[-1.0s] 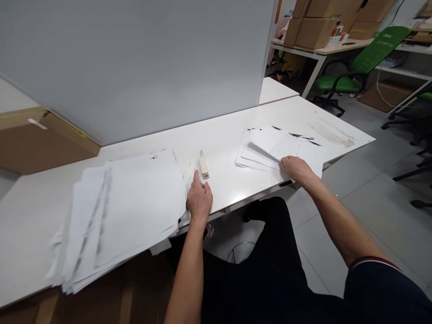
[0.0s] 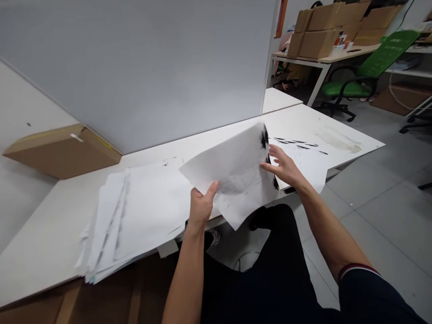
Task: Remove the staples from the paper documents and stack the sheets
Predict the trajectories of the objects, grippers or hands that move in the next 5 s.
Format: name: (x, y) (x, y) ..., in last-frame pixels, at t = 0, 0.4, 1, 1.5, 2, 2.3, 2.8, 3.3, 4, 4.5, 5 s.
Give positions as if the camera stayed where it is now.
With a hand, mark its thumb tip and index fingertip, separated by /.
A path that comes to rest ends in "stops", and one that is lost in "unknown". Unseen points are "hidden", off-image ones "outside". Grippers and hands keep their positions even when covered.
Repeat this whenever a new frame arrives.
printed paper set with black edge marks: (233, 176) (230, 157) (227, 151) (220, 176) (221, 178) (253, 161) (259, 210) (254, 212) (255, 209) (228, 207) (189, 210)
left hand: (217, 183)/(214, 176) (205, 175)/(197, 167) (207, 173)/(202, 165) (216, 189)/(206, 177) (212, 188)/(212, 187) (207, 188)/(208, 186) (202, 190)/(205, 178) (206, 189)/(210, 176) (208, 190)/(209, 176) (200, 215)/(203, 211) unknown
right hand: (261, 165)/(265, 148) (258, 159)/(255, 154) (251, 162)/(250, 160) (252, 157)/(256, 162) (250, 156)/(256, 162) (274, 150)/(284, 160) (267, 195)/(271, 201) (266, 195)/(270, 199) (267, 195)/(271, 198) (256, 197)/(252, 200) (273, 186)/(271, 185)

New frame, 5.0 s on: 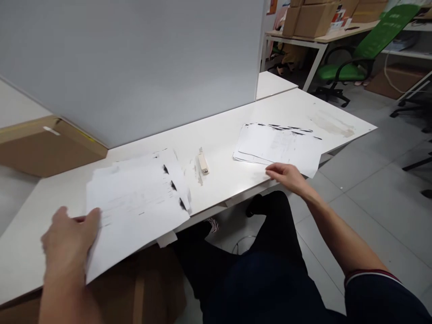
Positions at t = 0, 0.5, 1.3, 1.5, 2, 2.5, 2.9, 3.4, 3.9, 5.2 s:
printed paper set with black edge marks: (179, 200) (137, 207) (129, 215) stops
printed paper set with black edge marks: (290, 149) (285, 145) (231, 178) (230, 177) (226, 179) (208, 154) (209, 152) (211, 155) (209, 157) (243, 202)
right hand: (267, 172)/(265, 172) (278, 159)/(278, 161) (230, 197)/(235, 202) (226, 196)/(234, 200) (221, 204)/(227, 205) (251, 151)/(249, 147) (244, 157)/(241, 150) (243, 161)/(240, 157) (249, 158)/(246, 155) (264, 187)/(262, 189)

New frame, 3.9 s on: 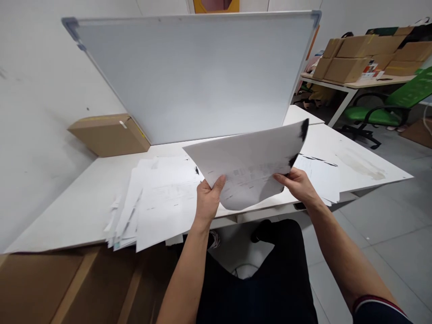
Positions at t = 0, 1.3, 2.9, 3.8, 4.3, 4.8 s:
printed paper set with black edge marks: (246, 167) (262, 215) (183, 186) (154, 193) stops
blank white paper set: (320, 176) (320, 176) (320, 176) (320, 176) (295, 168) (271, 155)
left hand: (225, 177)/(225, 169) (233, 210)/(232, 223) unknown
right hand: (275, 176)/(271, 173) (282, 207)/(279, 209) (211, 181)/(206, 181) (278, 178)/(280, 173) (281, 176)/(279, 176) (289, 157)/(294, 162)

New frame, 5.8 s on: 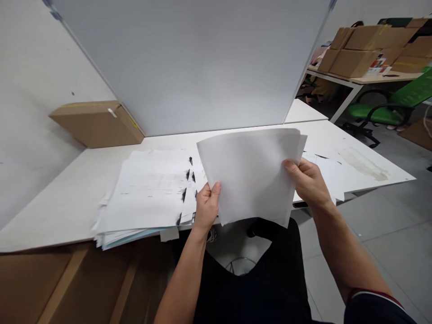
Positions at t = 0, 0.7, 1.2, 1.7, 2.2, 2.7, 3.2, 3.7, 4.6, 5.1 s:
blank white paper set: (251, 176) (241, 158) (241, 156) (244, 157) (247, 157) (242, 151) (253, 184) (264, 223) (264, 221) (273, 218)
left hand: (217, 183)/(221, 177) (212, 172)/(214, 164) (220, 172)/(217, 165) (223, 171)/(221, 165) (226, 168)/(223, 163) (218, 164)/(218, 160) (225, 195)/(224, 205) (230, 220)/(227, 237) (220, 185)/(224, 173) (219, 186)/(221, 173)
right hand: (287, 163)/(280, 163) (267, 162)/(263, 156) (263, 166)/(260, 162) (264, 168)/(260, 164) (266, 169)/(261, 167) (261, 176)/(258, 176) (278, 196)/(275, 202) (282, 226)/(280, 230) (281, 223)/(277, 225) (293, 221)/(290, 222)

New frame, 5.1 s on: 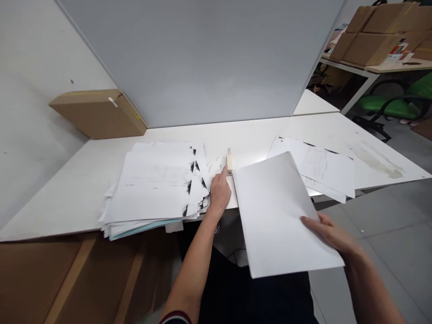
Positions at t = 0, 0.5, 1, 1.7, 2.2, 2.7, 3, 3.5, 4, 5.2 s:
blank white paper set: (280, 214) (217, 200) (153, 186) stops
blank white paper set: (321, 167) (321, 167) (321, 167) (321, 167) (317, 168) (298, 147) (318, 159) (259, 202) (266, 198) (285, 193)

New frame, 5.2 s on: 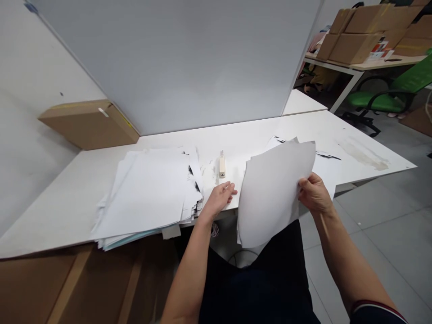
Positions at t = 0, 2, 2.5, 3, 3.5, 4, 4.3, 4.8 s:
blank white paper set: (273, 192) (245, 198) (241, 193) (252, 125) (244, 153) (255, 172) (265, 211) (262, 221)
left hand: (235, 183)/(235, 185) (212, 178)/(216, 183) (214, 178)/(215, 181) (208, 150)/(208, 147) (214, 164)/(215, 165) (225, 178)/(224, 176) (229, 188)/(225, 182) (226, 188)/(223, 182)
right hand: (298, 178)/(296, 178) (264, 171)/(265, 178) (262, 174)/(264, 170) (290, 140)/(285, 131) (272, 157)/(267, 151) (277, 170)/(277, 173) (286, 201)/(282, 199) (281, 209)/(277, 206)

